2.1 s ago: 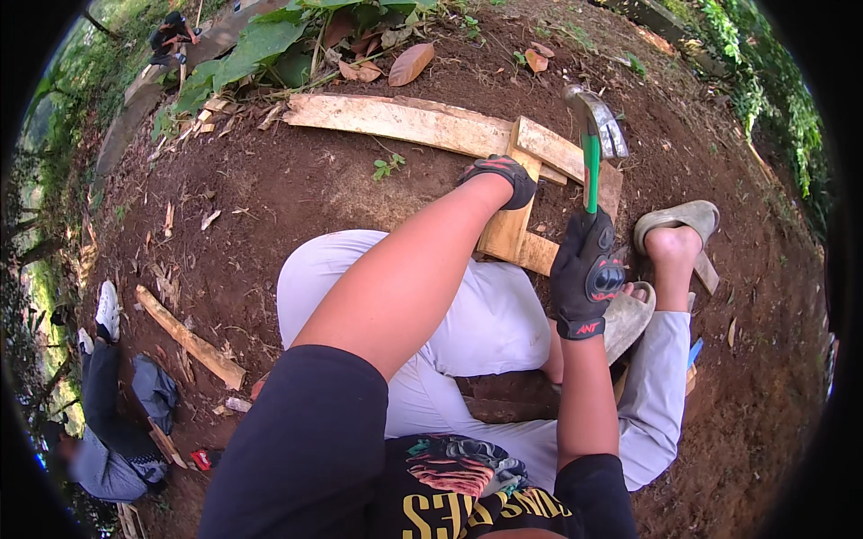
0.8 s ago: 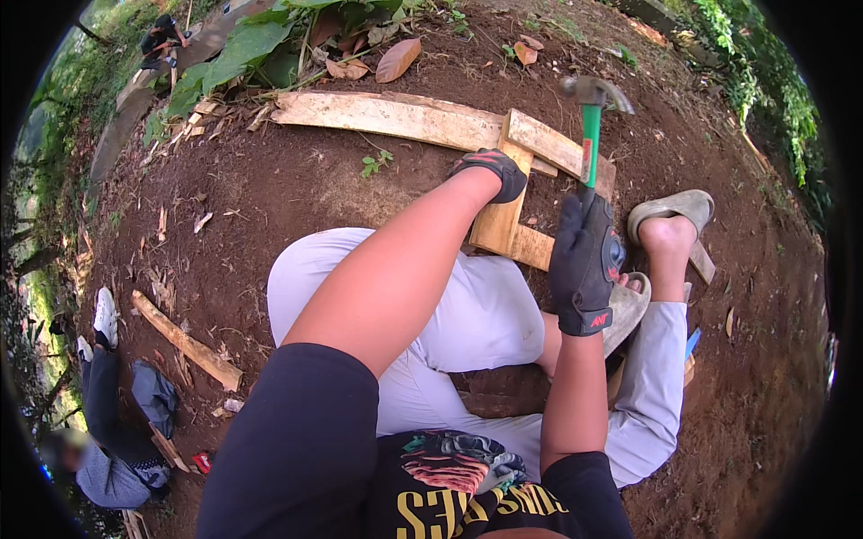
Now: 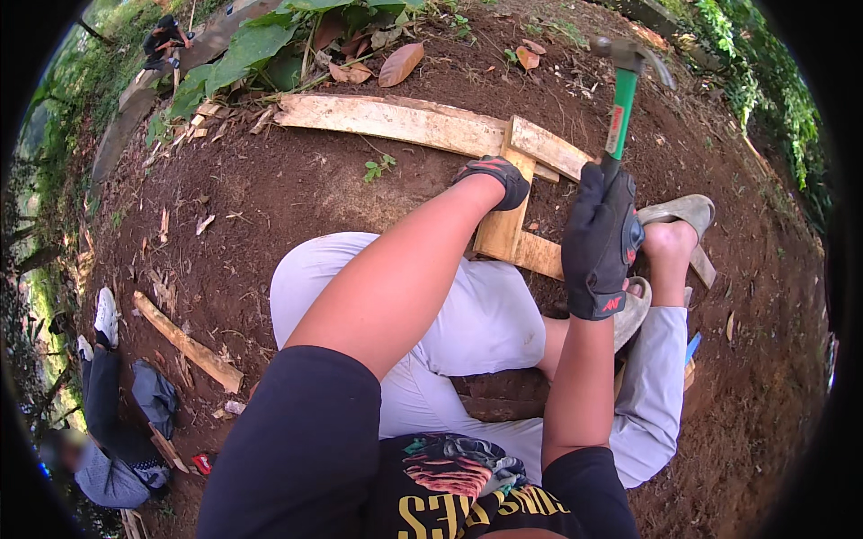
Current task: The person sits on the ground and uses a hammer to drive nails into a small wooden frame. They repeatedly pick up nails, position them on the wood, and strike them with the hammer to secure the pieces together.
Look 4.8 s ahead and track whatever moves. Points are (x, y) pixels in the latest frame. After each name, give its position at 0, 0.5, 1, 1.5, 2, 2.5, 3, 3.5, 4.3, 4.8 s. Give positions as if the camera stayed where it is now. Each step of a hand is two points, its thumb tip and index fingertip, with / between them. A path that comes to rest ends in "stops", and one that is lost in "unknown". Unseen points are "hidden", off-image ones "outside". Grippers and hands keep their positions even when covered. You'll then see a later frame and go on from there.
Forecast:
green-handled claw hammer: (619, 121) (651, 150) (557, 159) (560, 180) (608, 171) (662, 308) (647, 285) (651, 282) stops
small square wooden frame: (546, 199) (548, 200) (553, 202) (547, 201) (549, 201) (571, 215) (611, 205) (532, 164) (495, 176) (492, 177)
left hand: (524, 184)/(502, 184) (520, 181)/(499, 181) (528, 195)/(507, 191) (524, 194)/(508, 188) (526, 191)/(505, 188) (546, 205)/(509, 192) (597, 205)/(592, 184) (519, 217)/(535, 191) (486, 209)/(478, 204) (487, 110)/(422, 79)
right hand: (589, 181)/(591, 185) (580, 190)/(585, 193) (561, 196)/(567, 203) (557, 218)/(564, 227) (589, 223)/(592, 234) (642, 327)/(631, 335) (632, 304)/(620, 313) (635, 297)/(625, 306) stops

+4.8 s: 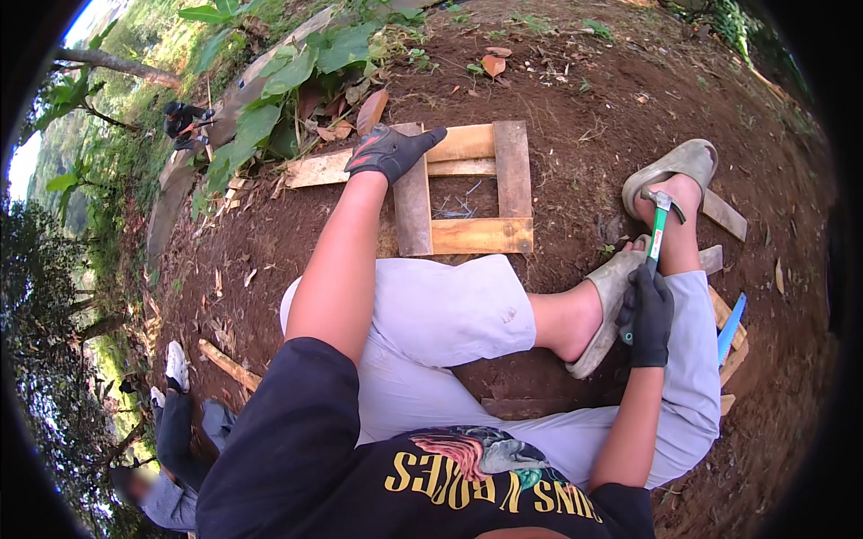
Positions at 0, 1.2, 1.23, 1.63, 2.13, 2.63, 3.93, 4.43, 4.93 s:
left hand: (437, 131)/(385, 121) (429, 132)/(376, 114) (429, 133)/(376, 115) (442, 144)/(396, 130) (462, 202)/(464, 198) (464, 205)/(472, 190) (465, 212)/(471, 204) (469, 208)/(463, 198) (470, 197)/(461, 197)

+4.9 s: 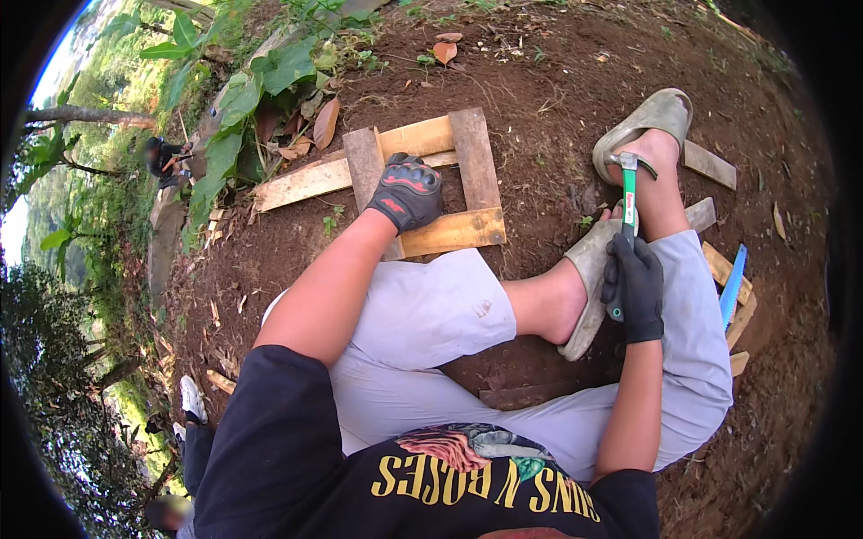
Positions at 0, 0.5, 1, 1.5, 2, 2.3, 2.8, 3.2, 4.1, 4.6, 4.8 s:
green-handled claw hammer: (628, 205) (628, 203) (627, 202) (621, 197) (580, 160) (567, 143) (492, 73) (512, 98) (540, 192) stops
small square wooden frame: (425, 185) (425, 185) (425, 185) (425, 185) (425, 185) (425, 185) (428, 189) (421, 204) stops
small metal nail: hidden hidden hidden hidden (537, 206) (510, 155) hidden hidden hidden hidden hidden
left hand: (435, 191)/(427, 192) (438, 184)/(430, 178) (444, 165)/(437, 156) (545, 242)/(537, 209) (533, 206)/(528, 201) (513, 160)/(503, 159) (427, 107)/(414, 107) (449, 133)/(437, 128) (451, 139)/(438, 140) stops
right hand: (619, 236)/(614, 250) (620, 235)/(614, 250) (618, 234)/(612, 248) (573, 253)/(594, 248) (538, 212)/(557, 203) (543, 165)/(548, 164) (484, 116)/(501, 113) (494, 143)/(510, 142) (524, 232)/(523, 246) stops

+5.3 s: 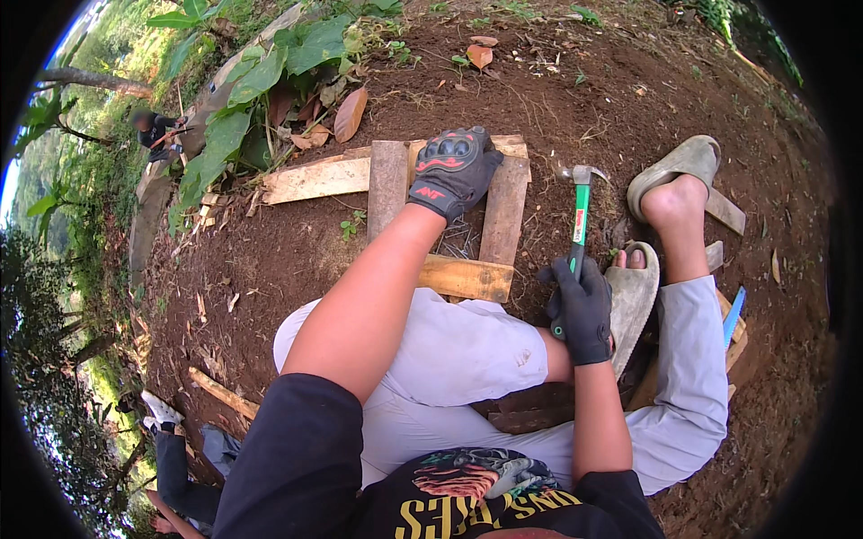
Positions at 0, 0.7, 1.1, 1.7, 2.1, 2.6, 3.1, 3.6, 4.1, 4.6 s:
green-handled claw hammer: (580, 225) (578, 224) (578, 225) (580, 226) (580, 224) (570, 225) (559, 224) (542, 219) (549, 222) (557, 220)
left hand: (497, 157)/(482, 153) (498, 156)/(481, 152) (500, 160)/(487, 152) (512, 168)/(504, 161) (513, 165)/(505, 159) (507, 166)/(501, 159) (508, 166)/(503, 158) (507, 170)/(505, 159) (508, 169)/(505, 160) (516, 168)/(512, 158)
right hand: (561, 262)/(557, 274) (560, 261)/(555, 274) (559, 263)/(556, 274) (561, 262)/(562, 267) (563, 261)/(561, 269) (553, 263)/(554, 274) (549, 272)/(554, 270) stops

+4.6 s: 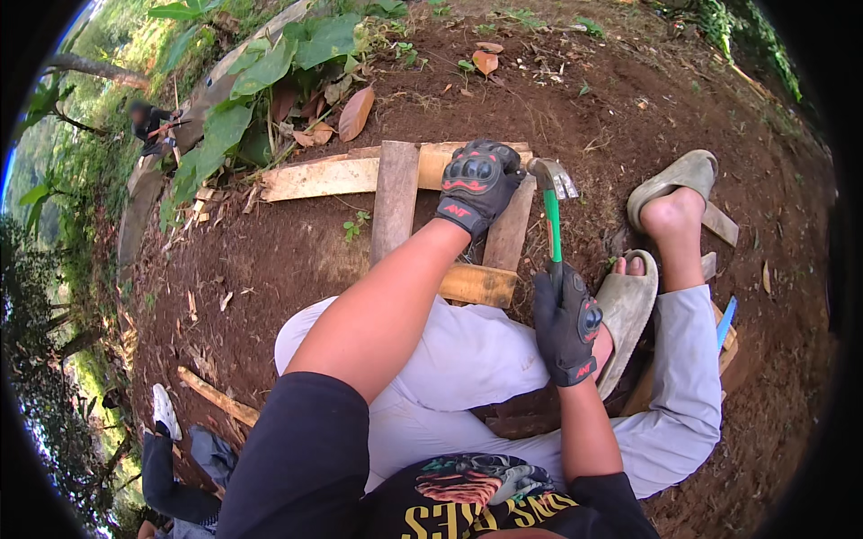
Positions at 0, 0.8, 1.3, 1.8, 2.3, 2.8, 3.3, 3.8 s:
green-handled claw hammer: (554, 229) (580, 212) (545, 219) (545, 230) (532, 230) (559, 233) (539, 233) (568, 231)
small metal nail: (523, 172) hidden hidden (517, 175) (517, 174) (517, 173) (512, 173) (506, 174)
left hand: (515, 176)/(511, 167) (532, 159)/(525, 152) (510, 167)/(504, 162) (514, 180)/(509, 171) (512, 181)/(510, 172) (515, 180)/(508, 170) (510, 177)/(508, 167) (508, 189)/(498, 149)
right hand: (542, 281)/(548, 274) (558, 255)/(576, 235) (538, 266)/(544, 263) (535, 279)/(540, 275) (531, 284)/(540, 277) (539, 283)/(548, 273) (538, 283)/(547, 271) (548, 276)/(553, 272)

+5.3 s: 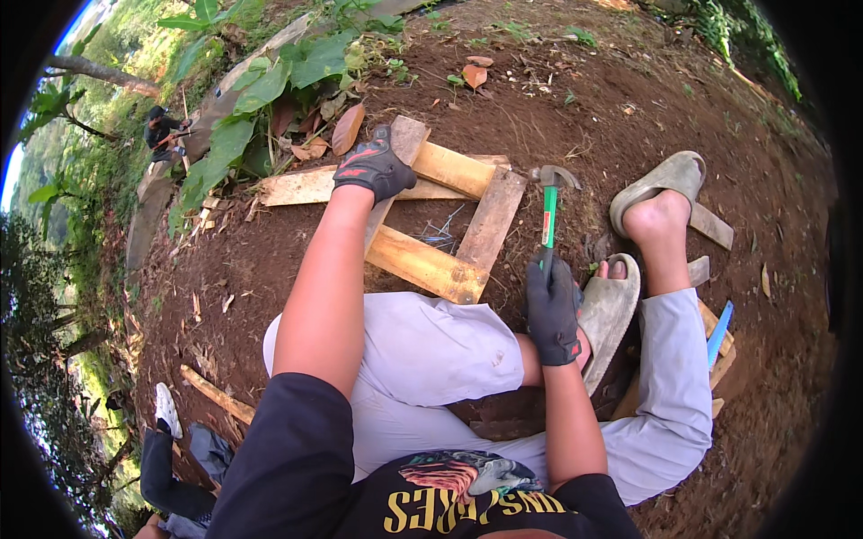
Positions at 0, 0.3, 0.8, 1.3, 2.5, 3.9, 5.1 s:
green-handled claw hammer: (549, 224) (565, 198) (551, 180) (536, 200) (534, 154) (544, 188) (527, 208)
small square wooden frame: (437, 213) (442, 217) (447, 213) (452, 212) (434, 236) stops
left hand: (406, 180)/(377, 129) (406, 185)/(378, 135) (407, 180)/(380, 138) (411, 176)/(390, 136) (401, 221)/(362, 178) (501, 178)/(493, 171) (504, 186)/(493, 181)
right hand: (533, 268)/(538, 262) (560, 263)/(562, 245) (551, 243)/(558, 219) (546, 259)/(555, 238) (506, 203)/(531, 182) (539, 248)/(552, 219) (534, 261)/(544, 238)

